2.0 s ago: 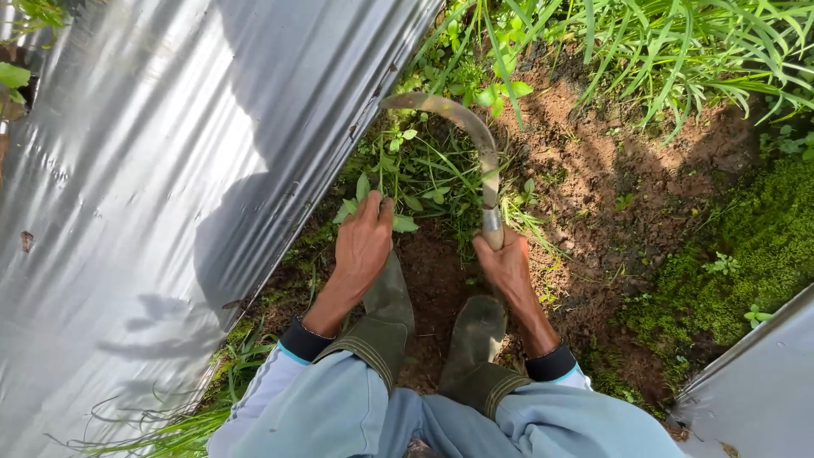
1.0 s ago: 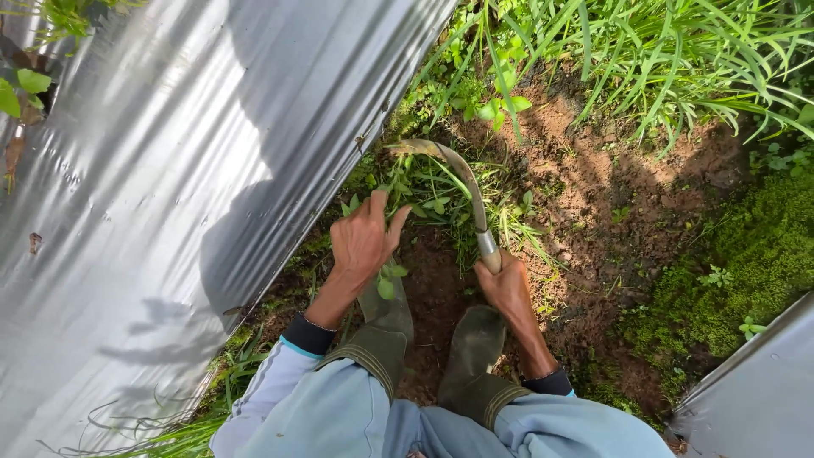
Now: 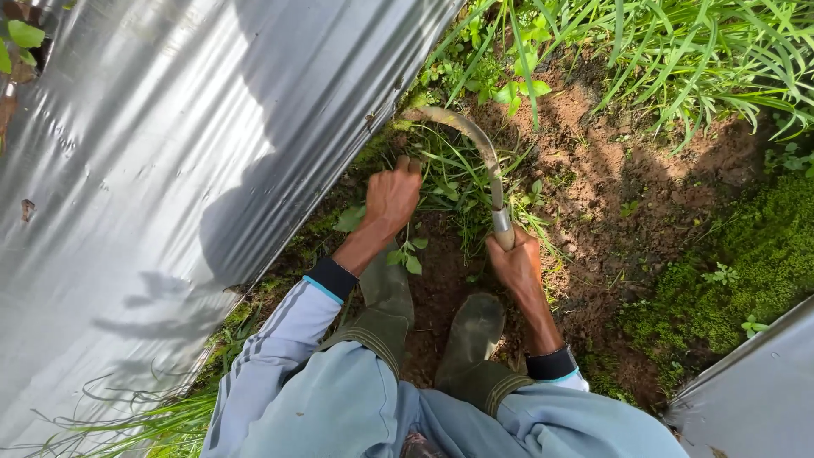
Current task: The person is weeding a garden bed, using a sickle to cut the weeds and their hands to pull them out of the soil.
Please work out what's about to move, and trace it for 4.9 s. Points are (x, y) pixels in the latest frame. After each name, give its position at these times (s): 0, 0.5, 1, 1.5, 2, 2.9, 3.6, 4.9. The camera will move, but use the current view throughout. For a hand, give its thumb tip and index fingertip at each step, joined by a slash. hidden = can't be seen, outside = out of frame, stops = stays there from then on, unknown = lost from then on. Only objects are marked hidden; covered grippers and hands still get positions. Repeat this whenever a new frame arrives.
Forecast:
sickle with wooden handle: (497, 197) (497, 208) (488, 203) (488, 219) (487, 205) (531, 189) (490, 214) (545, 208)
bunch of cut grass and weeds: (458, 184) (458, 184) (458, 184) (458, 184) (458, 184) (458, 184) (465, 195) (489, 215)
broad-leaved weed sprig: (388, 238) (382, 235) (377, 235) (378, 232) (375, 232) (371, 226) (368, 204) (393, 212)
left hand: (413, 179)/(410, 167) (402, 179)/(384, 148) (391, 203)/(402, 185) (396, 212)/(407, 194) (389, 215)/(402, 196) (413, 211)/(418, 205) (414, 154)/(415, 144) (452, 282)/(481, 231)
right hand: (489, 242)/(496, 248) (489, 256)/(495, 261) (484, 243)/(491, 248) (488, 254)/(499, 254) (497, 244)/(509, 246) (512, 235)/(518, 244) (489, 268)/(497, 265) (524, 250)/(522, 253)

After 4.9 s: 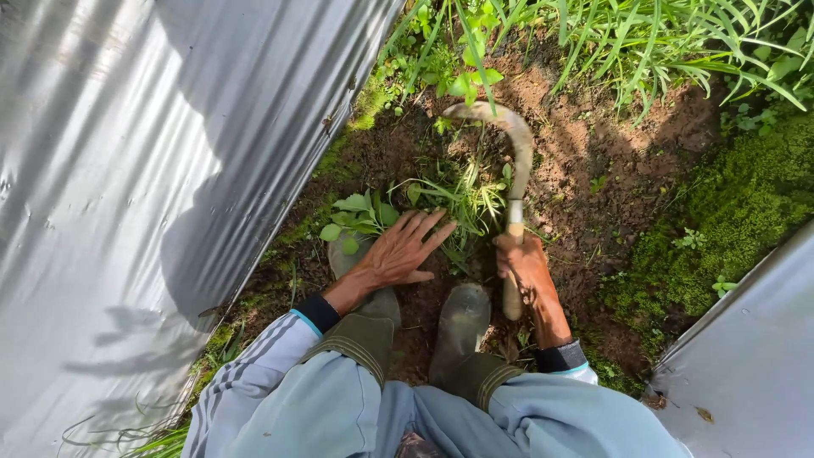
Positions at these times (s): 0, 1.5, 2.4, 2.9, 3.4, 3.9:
sickle with wooden handle: (516, 195) (537, 250) (596, 223) (677, 211) (644, 188) (656, 203)
bunch of cut grass and weeds: (460, 207) (495, 215) (494, 163) (525, 141) (529, 143) (535, 141)
broad-leaved weed sprig: (356, 219) (378, 144) stops
left hand: (432, 278)/(455, 224) (470, 223)/(498, 200) (461, 148)/(485, 120) (521, 140)/(485, 103) (540, 161)/(550, 117) (521, 167)/(531, 134)
right hand: (500, 238)/(499, 242) (519, 289)/(519, 296) (567, 268)/(555, 281) (633, 232)/(616, 249) (582, 217)/(579, 224) (631, 224)/(591, 232)

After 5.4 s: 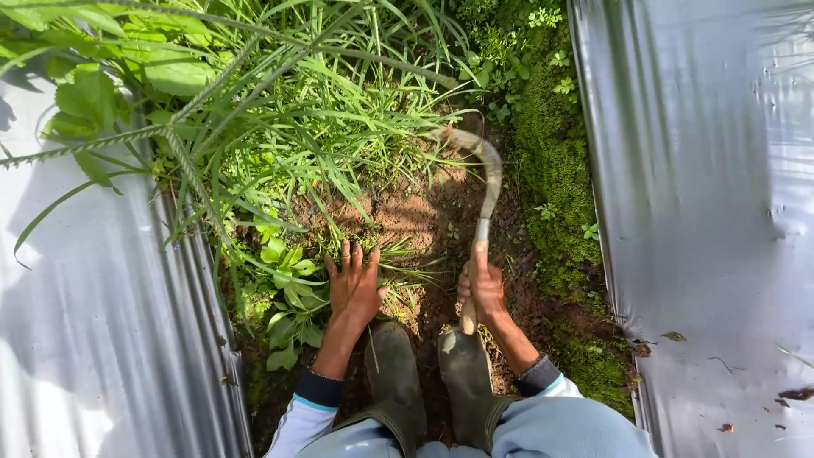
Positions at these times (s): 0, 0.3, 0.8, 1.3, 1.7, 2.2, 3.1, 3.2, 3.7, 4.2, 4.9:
sickle with wooden handle: (485, 216) (474, 214) (460, 204) (493, 180) (477, 171) (479, 164) (473, 191) (453, 204) (471, 191) (453, 230) (473, 187)
left hand: (389, 288)/(376, 251) (389, 286)/(377, 252) (388, 286)/(375, 250) (388, 286)/(379, 249) (387, 290)/(377, 250) (388, 289)/(379, 251) (365, 282)/(372, 253) (366, 280)/(370, 253) (365, 285)/(375, 254) (363, 285)/(375, 254) (385, 292)/(376, 249)
right hand: (479, 251)/(465, 273) (476, 250)/(461, 272) (465, 237)/(456, 266) (487, 209)/(467, 233) (474, 200)/(461, 229) (474, 189)/(462, 219) (475, 216)/(462, 246) (461, 232)/(459, 262) (469, 216)/(458, 244) (463, 259)/(459, 285) (468, 217)/(460, 243)

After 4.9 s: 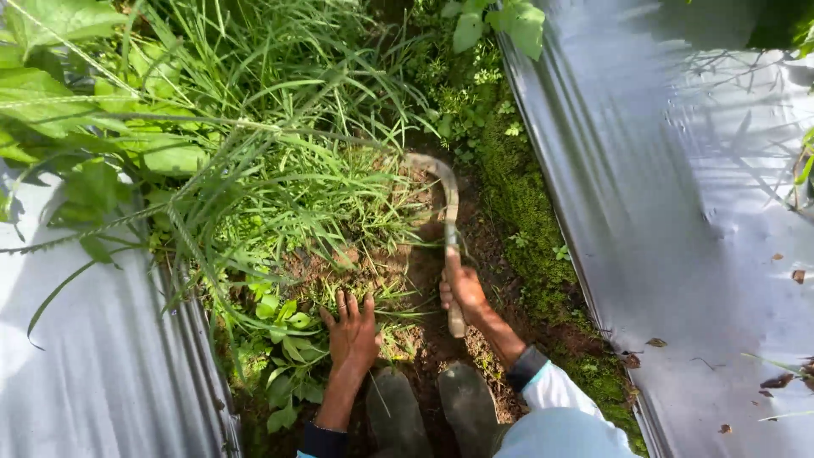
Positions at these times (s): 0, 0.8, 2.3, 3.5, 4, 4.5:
sickle with wooden handle: (450, 226) (425, 247) (409, 266) (406, 298) (453, 276) (458, 274)
bunch of cut grass and weeds: (374, 316) (374, 316) (374, 316) (365, 311) (373, 297) (384, 303)
left hand: (381, 338)/(369, 295) (385, 337)/(371, 298) (383, 337)/(370, 300) (365, 265)/(363, 232) (368, 315)/(359, 286) (395, 284)/(376, 256)
right hand: (449, 254)/(446, 279) (435, 270)/(443, 299) (416, 286)/(422, 316) (422, 327)/(422, 339) (461, 307)/(462, 333) (468, 295)/(472, 325)

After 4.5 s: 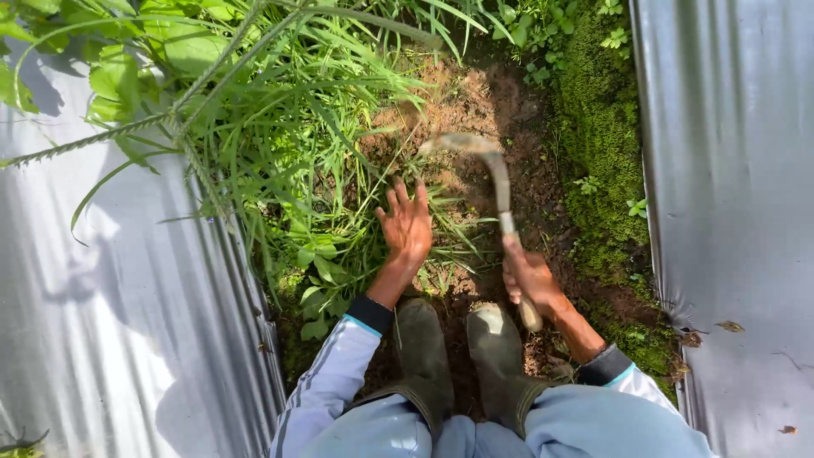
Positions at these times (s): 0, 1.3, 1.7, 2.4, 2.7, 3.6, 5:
sickle with wooden handle: (505, 212) (480, 160) (434, 186) (464, 173) (454, 179) (425, 215) (436, 181)
bunch of cut grass and weeds: (420, 232) (381, 261) (376, 258) (376, 258) (376, 258) (381, 248) (380, 241)
left hand: (434, 213)/(417, 181) (358, 256)/(363, 243) (365, 241)/(370, 239) (355, 247)/(361, 250) (351, 248)/(358, 255) (383, 262)/(398, 220) (370, 260)/(365, 222)
right hand: (512, 237)/(511, 269) (475, 192)/(461, 217) (451, 200)/(447, 231) (465, 200)/(456, 227) (454, 204)/(451, 234) (438, 238)/(451, 262) (439, 203)/(449, 232)

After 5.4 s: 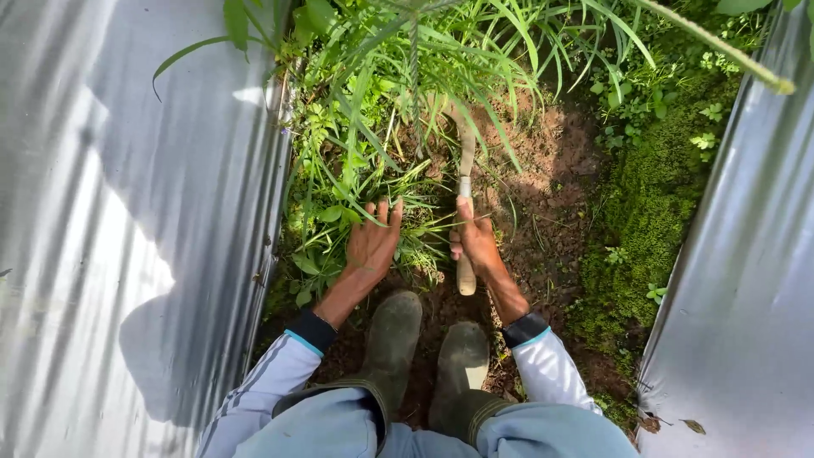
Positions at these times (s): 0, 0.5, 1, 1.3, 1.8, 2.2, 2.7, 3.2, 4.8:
sickle with wooden handle: (466, 178) (456, 190) (486, 194) (472, 209) (449, 217) (456, 248) (490, 210) (561, 184) (524, 171)
bunch of cut grass and weeds: (404, 226) (404, 226) (404, 226) (404, 226) (404, 226) (404, 227) (414, 221) (424, 226) (410, 195)
left hand: (384, 238)/(398, 206) (383, 240)/(395, 210) (381, 242)/(397, 207) (383, 244)/(398, 208) (381, 240)/(400, 205) (386, 220)/(401, 189) (388, 199)/(403, 179) (398, 218)/(415, 185) (349, 149)/(353, 143)
right hand: (459, 205)/(455, 233) (455, 213)/(455, 243) (479, 223)/(469, 248) (468, 231)/(462, 258) (456, 236)/(460, 268) (462, 286)/(464, 302) (480, 251)/(485, 261) (508, 226)/(516, 233) (497, 211)/(499, 221)

